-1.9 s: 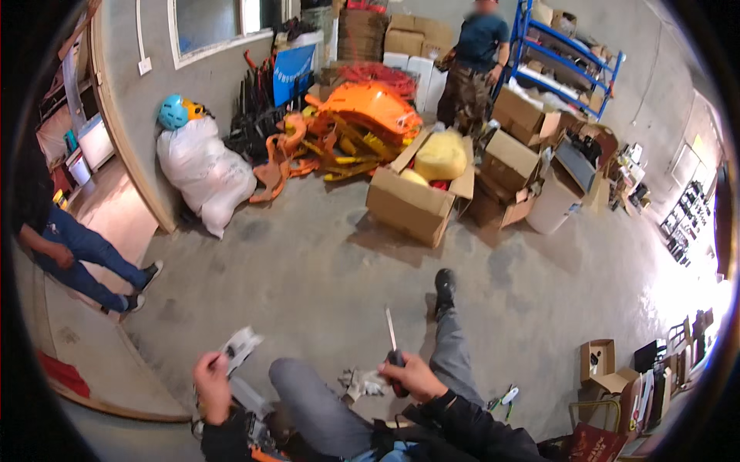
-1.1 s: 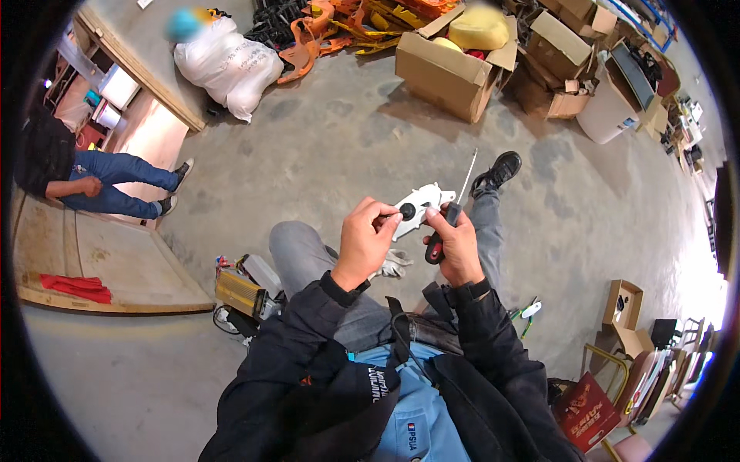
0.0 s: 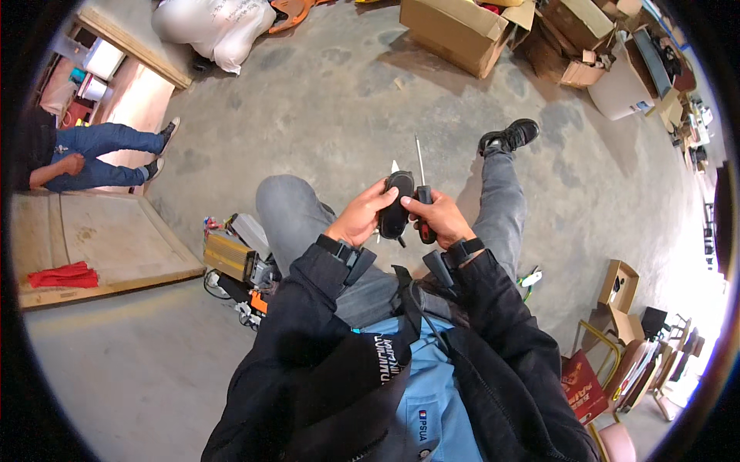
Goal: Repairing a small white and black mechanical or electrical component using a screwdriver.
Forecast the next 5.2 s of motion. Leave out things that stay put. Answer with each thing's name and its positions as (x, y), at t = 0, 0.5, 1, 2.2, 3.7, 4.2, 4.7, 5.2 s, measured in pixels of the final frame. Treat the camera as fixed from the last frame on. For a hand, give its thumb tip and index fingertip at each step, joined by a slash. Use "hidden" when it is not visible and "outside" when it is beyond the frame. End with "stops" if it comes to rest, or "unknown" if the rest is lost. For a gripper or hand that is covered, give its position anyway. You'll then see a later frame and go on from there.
white and black plastic component: (395, 204) (379, 189) (381, 198) (376, 204) (404, 232) (393, 220) (394, 215) (394, 211)
screwdriver with black and red handle: (423, 189) (450, 182) (448, 191) (439, 198) (444, 223) (461, 214) (466, 208) (465, 207)
left hand: (394, 186)/(408, 181) (381, 174)/(389, 169) (369, 171)/(390, 170) (374, 182)/(384, 178) (400, 213)/(411, 212) (388, 198)/(397, 198) (389, 192)/(399, 193) (390, 189)/(399, 186)
right hand: (406, 199)/(412, 203) (451, 198)/(447, 195) (467, 204)/(459, 194) (458, 205)/(457, 201) (462, 229)/(458, 232) (479, 227)/(477, 221) (484, 221)/(481, 215) (482, 221)/(480, 214)

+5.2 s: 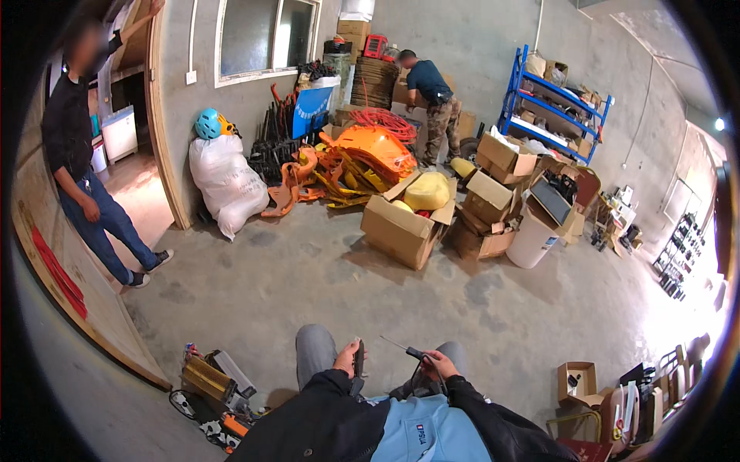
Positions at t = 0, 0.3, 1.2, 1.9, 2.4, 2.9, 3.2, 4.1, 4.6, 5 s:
screwdriver with black and red handle: (410, 350) (407, 353) (405, 364) (405, 365) (406, 367) (409, 359) (406, 362) stops
left hand: (356, 341)/(361, 341) (359, 343)/(366, 343) (360, 353)/(366, 357) (361, 355)/(368, 357) (361, 356)/(368, 359) (361, 348)/(369, 350) (359, 350)/(368, 352) (364, 349)/(370, 349) stops
right hand: (424, 356)/(423, 353) (421, 359)/(421, 357) (422, 367)/(419, 366) (422, 367)/(419, 367) (423, 370)/(421, 370) (428, 361)/(424, 362) (425, 364)/(422, 364) stops

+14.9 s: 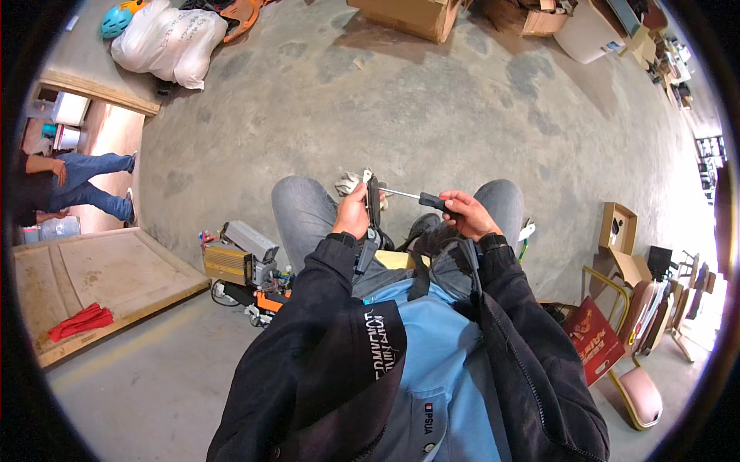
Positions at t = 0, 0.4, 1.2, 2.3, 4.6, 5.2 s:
white and black plastic component: (373, 201) (375, 203) (368, 202) (387, 193) (374, 205) (373, 206)
screwdriver with black and red handle: (422, 199) (422, 199) (424, 203) (439, 189) (426, 199) (426, 199)
left hand: (362, 182)/(374, 181) (368, 185)/(377, 181) (367, 191)/(376, 187) (391, 182)/(392, 172) (376, 191)/(380, 180) (375, 191)/(378, 181)
right hand: (448, 201)/(443, 197) (449, 202)/(443, 198) (451, 193)/(445, 204) (469, 186)/(462, 190) (453, 198)/(449, 195) (459, 188)/(451, 192)

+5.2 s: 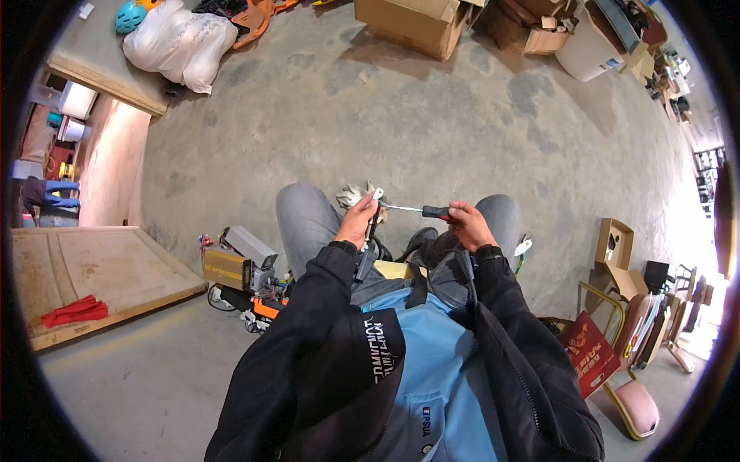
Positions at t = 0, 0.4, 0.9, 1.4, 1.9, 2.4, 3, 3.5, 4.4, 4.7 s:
white and black plastic component: (373, 217) (371, 216) (371, 217) (372, 219) (373, 218) (379, 223) (389, 226) (371, 232) (387, 217) (388, 216)
screwdriver with black and red handle: (425, 211) (423, 212) (423, 212) (424, 213) (426, 209) (446, 201) (404, 205) (385, 204) (427, 205) (426, 206)
left hand: (376, 202)/(379, 193) (374, 201)/(378, 194) (373, 202)/(379, 195) (373, 202)/(380, 198) (370, 199)/(379, 201) (381, 206)/(388, 204) (391, 211)/(397, 209) (371, 211)/(380, 210) (393, 209)/(401, 208) (394, 208)/(402, 207)
right hand: (457, 201)/(450, 205) (453, 204)/(445, 208) (452, 206)/(447, 207) (450, 213)/(449, 207) (453, 211)/(451, 205) (433, 216)/(434, 212) (399, 219)/(404, 208) (383, 217)/(389, 209) (413, 212)/(413, 219) (412, 213)/(412, 220)

